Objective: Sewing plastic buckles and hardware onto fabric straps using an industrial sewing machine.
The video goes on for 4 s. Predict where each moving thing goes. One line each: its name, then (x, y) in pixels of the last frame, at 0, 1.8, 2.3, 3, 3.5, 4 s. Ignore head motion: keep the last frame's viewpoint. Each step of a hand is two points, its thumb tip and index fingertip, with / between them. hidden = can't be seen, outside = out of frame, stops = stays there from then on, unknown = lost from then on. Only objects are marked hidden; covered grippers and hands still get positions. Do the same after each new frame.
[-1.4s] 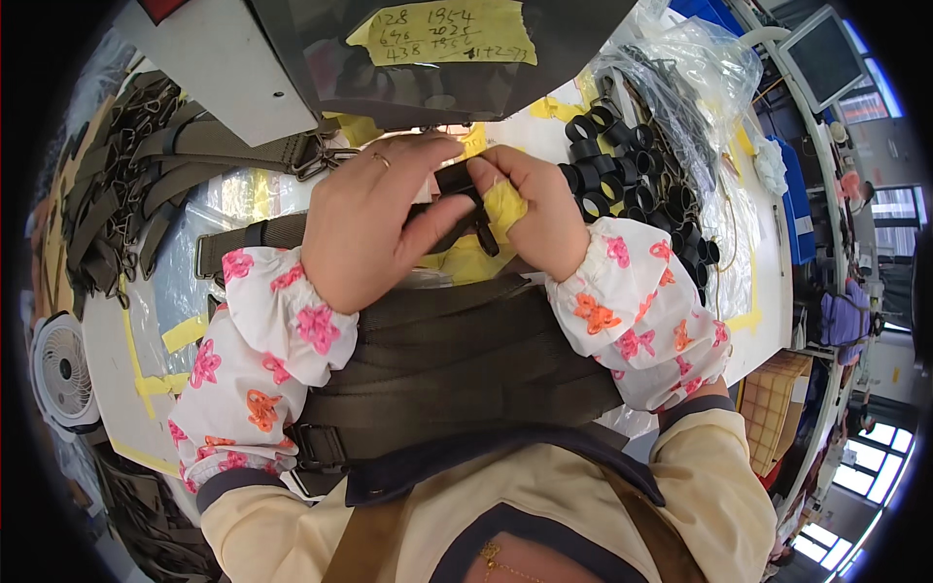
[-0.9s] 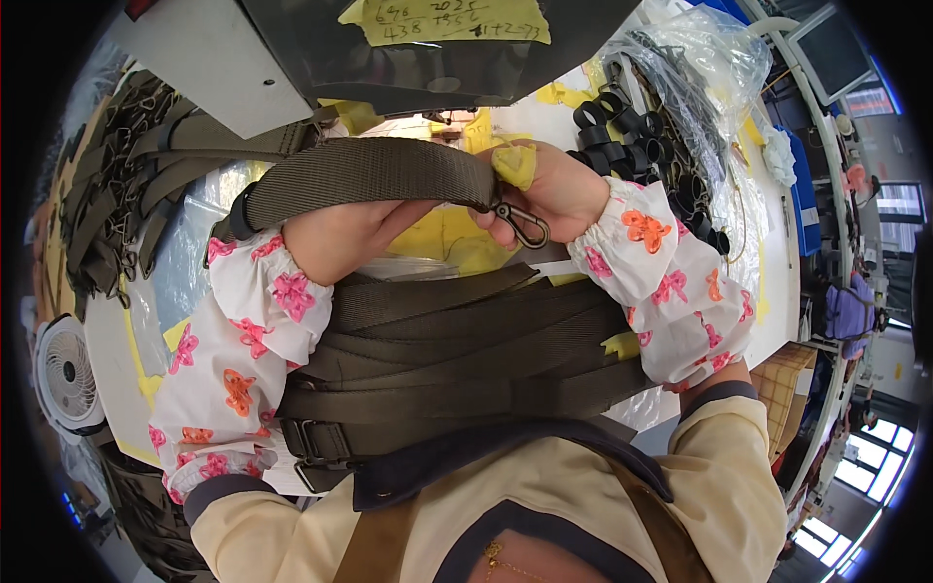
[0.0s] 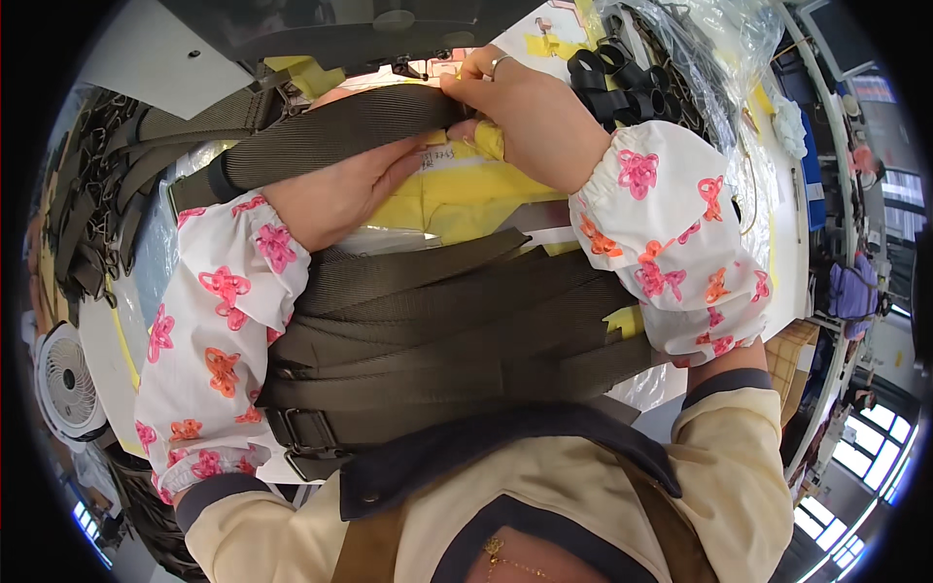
olive webbing strap with snap hook: (332, 128) (262, 153) (257, 134) (251, 118) (248, 138) (247, 151)
left hand: (414, 158)/(426, 129) (384, 147)/(409, 118) (360, 137)/(401, 113) (363, 103)/(396, 86) (372, 131)/(407, 104) (382, 150)/(395, 138)
right hand: (470, 128)/(455, 92) (468, 148)/(453, 122) (485, 144)/(453, 113) (481, 121)/(454, 90) (482, 146)/(446, 109) (492, 157)/(448, 124)

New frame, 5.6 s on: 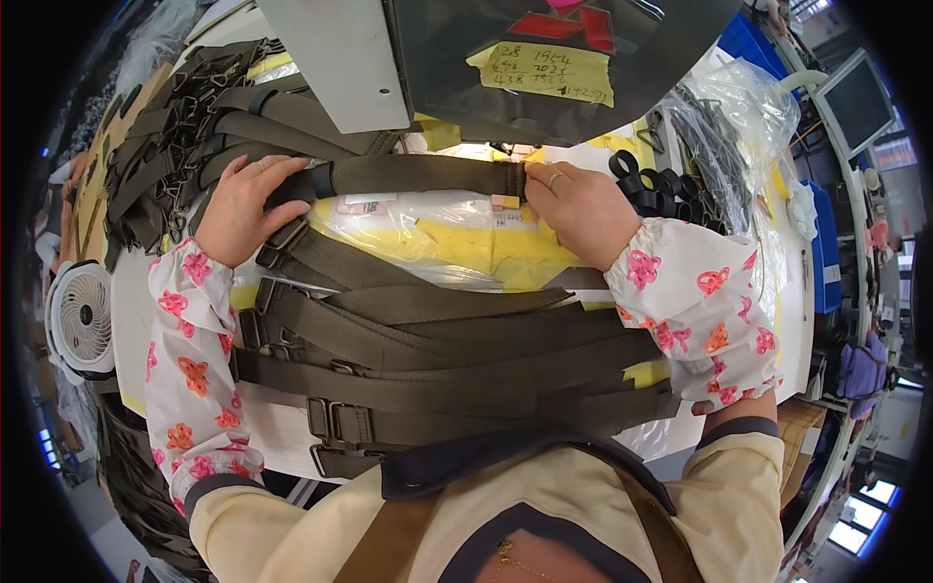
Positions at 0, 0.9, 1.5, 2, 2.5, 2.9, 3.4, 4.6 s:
olive webbing strap with snap hook: (397, 173) (307, 145) (286, 129) stops
olive webbing strap with buckle: hidden hidden (392, 351) (332, 350) (440, 241) (382, 218) (365, 216) (484, 215)
black keeper loop: hidden hidden hidden hidden hidden (621, 162) (566, 188) (300, 202)
left hand: (289, 198)/(298, 157) (314, 163)/(309, 103) (340, 361)/(345, 320) (277, 331)/(261, 330) (317, 231)/(341, 186) (504, 261)/(508, 223) (502, 222)/(504, 199) (420, 226)/(455, 186)
right hand: (552, 205)/(540, 192) (372, 167)/(356, 155) (440, 365)/(442, 344) (362, 371)/(368, 317) (481, 253)/(493, 264) (621, 154)/(638, 146) (574, 182)/(565, 154) (536, 236)/(547, 223)

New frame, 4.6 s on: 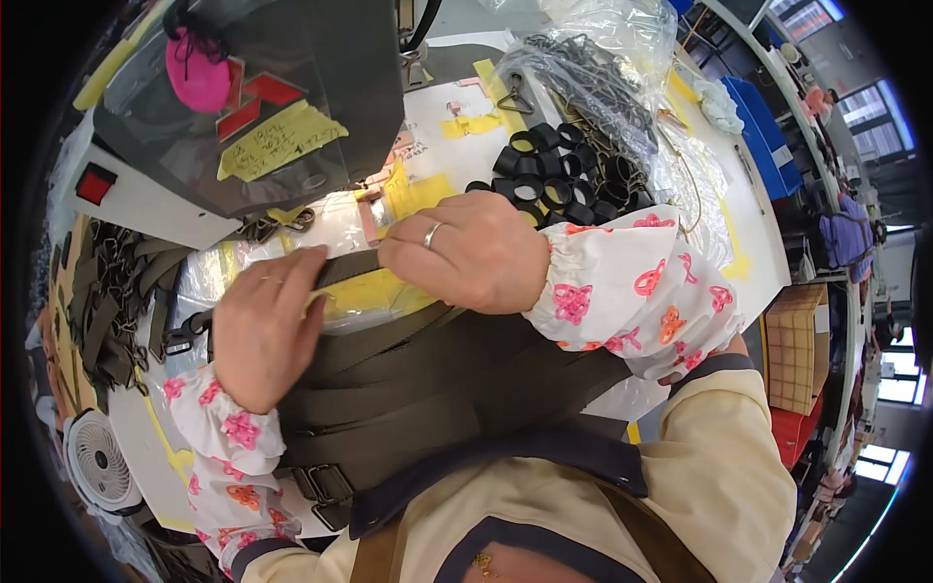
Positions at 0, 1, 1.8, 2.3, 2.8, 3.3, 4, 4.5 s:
olive webbing strap with buckle: (347, 267) (267, 309) (241, 313) (256, 311) (270, 304) (367, 295) (372, 309) (325, 231)
black keeper loop: (201, 322) (196, 338) (191, 335) (197, 332) (208, 326) (235, 306) (237, 302) (233, 274)
metal snap hook: (513, 96) (517, 91) (486, 105) (404, 229) (415, 252) (425, 276) (402, 273) (445, 252)
left hand: (307, 295)/(315, 251) (390, 270)/(373, 264) (359, 256)/(348, 253) (366, 252)/(358, 253) (396, 249)/(378, 235) (370, 241)/(371, 222) (382, 245)/(372, 255) (432, 320)/(435, 303)
right hand: (399, 266)/(399, 253) (529, 89)/(524, 76) (489, 82)/(488, 85) (411, 241)/(403, 209) (380, 238)/(393, 259) (390, 232)/(392, 261) (387, 237)/(401, 250) (406, 178)/(385, 202)

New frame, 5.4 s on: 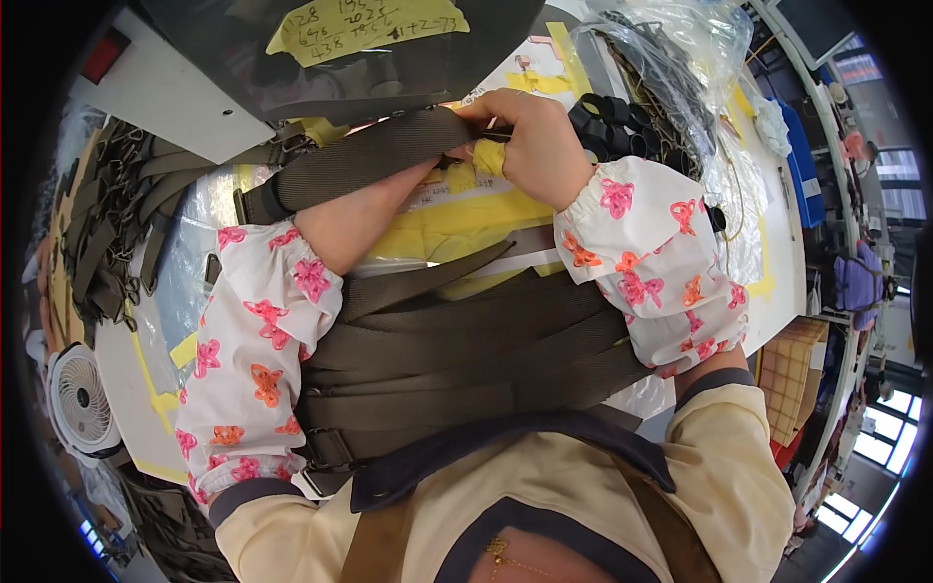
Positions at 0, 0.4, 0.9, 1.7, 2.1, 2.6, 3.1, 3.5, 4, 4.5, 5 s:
olive webbing strap with buckle: (357, 154) (345, 154) (319, 165) (270, 162) (270, 178) (269, 169) (264, 162) (263, 155) (263, 182) (260, 175) (261, 159)
black keeper loop: (273, 198) (241, 194) (224, 206) (224, 192) (235, 193) (233, 188) hidden hidden hidden (225, 193) (231, 168)
metal snap hook: (488, 134) (457, 147) (453, 141) (444, 130) hidden hidden hidden hidden hidden hidden hidden
left hand: (416, 175)/(437, 141) (420, 194)/(433, 161) (399, 212)/(413, 185) (398, 186)/(422, 160) (403, 181)/(420, 157) (387, 175)/(408, 155) (379, 149)/(403, 131) (382, 146)/(404, 126) (393, 187)/(404, 174) (392, 173)/(405, 167) (390, 143)/(410, 128)
right hand: (456, 155)/(463, 115) (465, 164)/(455, 130) (460, 177)/(431, 158) (471, 174)/(447, 151) (470, 175)/(466, 165) (469, 167)/(459, 159) (471, 147)/(458, 137) (469, 153)/(443, 131) (484, 195)/(446, 161) (480, 181)/(444, 155) (483, 151)/(455, 133)

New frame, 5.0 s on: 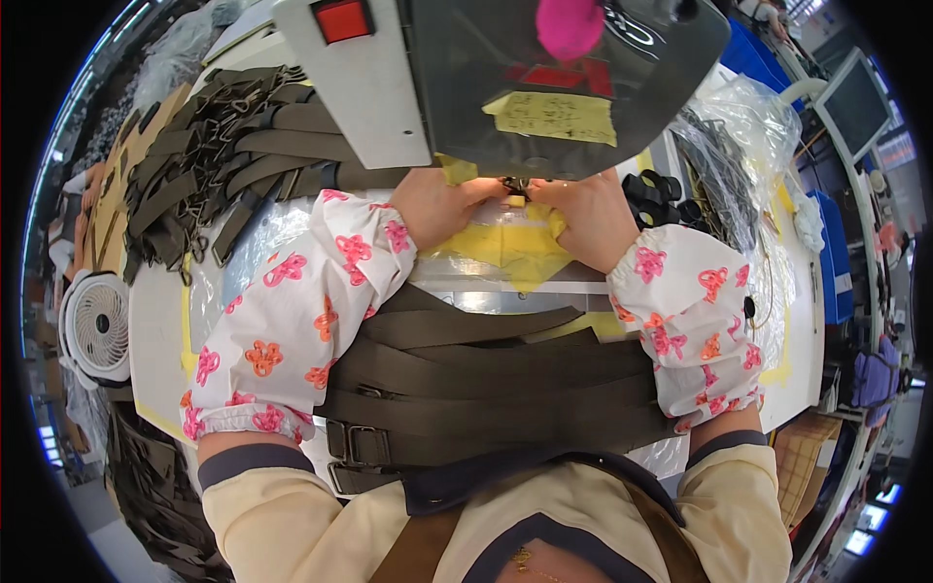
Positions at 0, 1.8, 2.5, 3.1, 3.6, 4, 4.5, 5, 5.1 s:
olive webbing strap with buckle: (379, 179) (419, 209) stops
black keeper loop: (329, 176) (319, 216) stops
bunch of olive straps with hooks: (289, 146) (255, 146) (276, 170) (268, 184) (275, 193) (254, 195) (120, 168) (128, 230) (142, 224)
small thread snips: hidden (752, 343) (768, 315) (589, 291) (478, 207) (469, 191) (452, 217) (776, 277) (780, 285)
left hand: (479, 196)/(499, 186) (284, 127)/(292, 95) (242, 179)/(241, 150) (240, 192)/(237, 163) (252, 199)/(241, 172) (244, 204)/(235, 185) (106, 174)/(107, 146) (94, 207)/(88, 176) (117, 192)/(114, 163)
right hand: (556, 220)/(535, 199) (740, 352)/(748, 328) (761, 338)/(769, 307) (599, 292)/(610, 266) (480, 221)/(513, 204) (479, 208)/(505, 195) (496, 229)/(517, 205) (775, 281)/(782, 274) (778, 290)/(783, 286)

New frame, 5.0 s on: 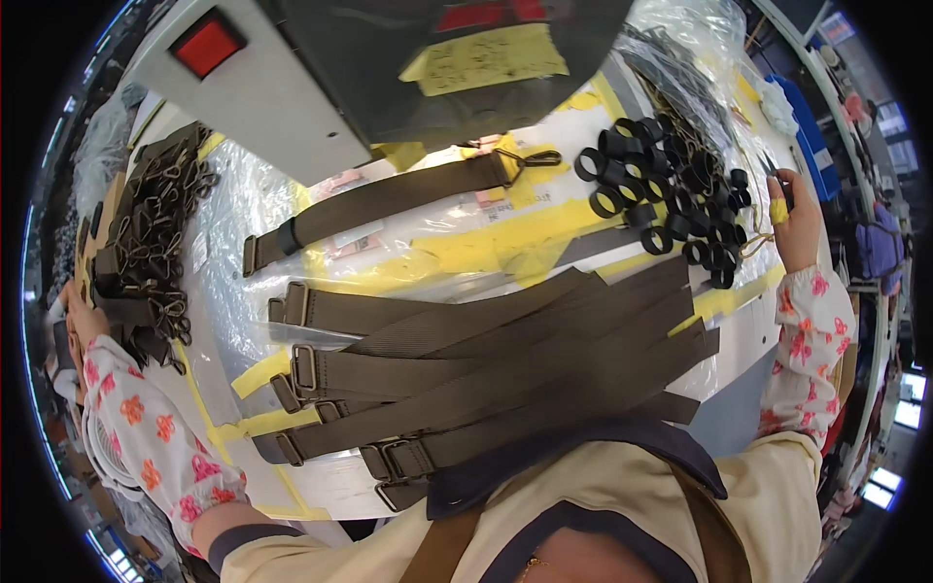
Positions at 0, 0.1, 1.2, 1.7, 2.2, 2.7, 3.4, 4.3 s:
olive webbing strap with buckle: (379, 200) (379, 200) (314, 221) (281, 194) stops
bunch of olive straps with hooks: (124, 309) (134, 299) stops
small thread snips: (773, 175) (778, 183) hidden hidden (773, 213) hidden hidden hidden
olive webbing strap with buckle: (364, 312) (364, 312) (364, 312) (364, 312) (377, 306) (378, 230) (373, 228) (361, 230)
black keeper loop: hidden hidden hidden hidden hidden (582, 164) (585, 107) (560, 184)
left hand: (85, 302)/(70, 277) (101, 279)/(90, 254) (241, 232)/(261, 191) (302, 315)/(313, 275) (236, 296)/(232, 297) (488, 230)/(499, 203) (500, 243)/(511, 212) (516, 229)/(517, 193)
right hand: (771, 180)/(776, 172) (776, 189)/(780, 184) (398, 235)/(389, 225) (530, 316)/(503, 281) (464, 339)/(463, 305) (582, 153)/(596, 145) (580, 119)/(602, 115) (576, 175)/(544, 160)

